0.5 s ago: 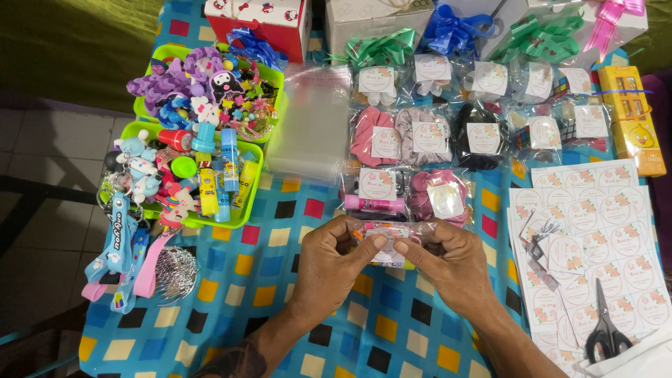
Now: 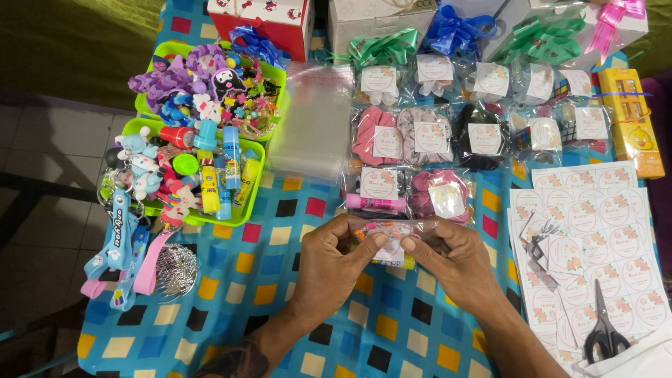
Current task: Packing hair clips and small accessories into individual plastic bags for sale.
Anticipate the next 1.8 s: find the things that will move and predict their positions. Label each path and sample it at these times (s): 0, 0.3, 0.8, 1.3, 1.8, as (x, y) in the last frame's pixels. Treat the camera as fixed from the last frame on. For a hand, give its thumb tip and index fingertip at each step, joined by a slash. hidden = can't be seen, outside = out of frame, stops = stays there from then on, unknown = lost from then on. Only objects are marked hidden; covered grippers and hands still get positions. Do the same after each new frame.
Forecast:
clear labeled bag with yellow glue stick and small accessories: (392, 243) (411, 197) (377, 169) (369, 169) (369, 169)
left hand: (383, 236)/(379, 234) (357, 226)/(358, 203) (393, 245)/(377, 195) stops
right hand: (404, 241)/(401, 248) (433, 196)/(431, 187) (382, 169)/(400, 148) (382, 193)/(373, 172) (393, 184)/(378, 168)

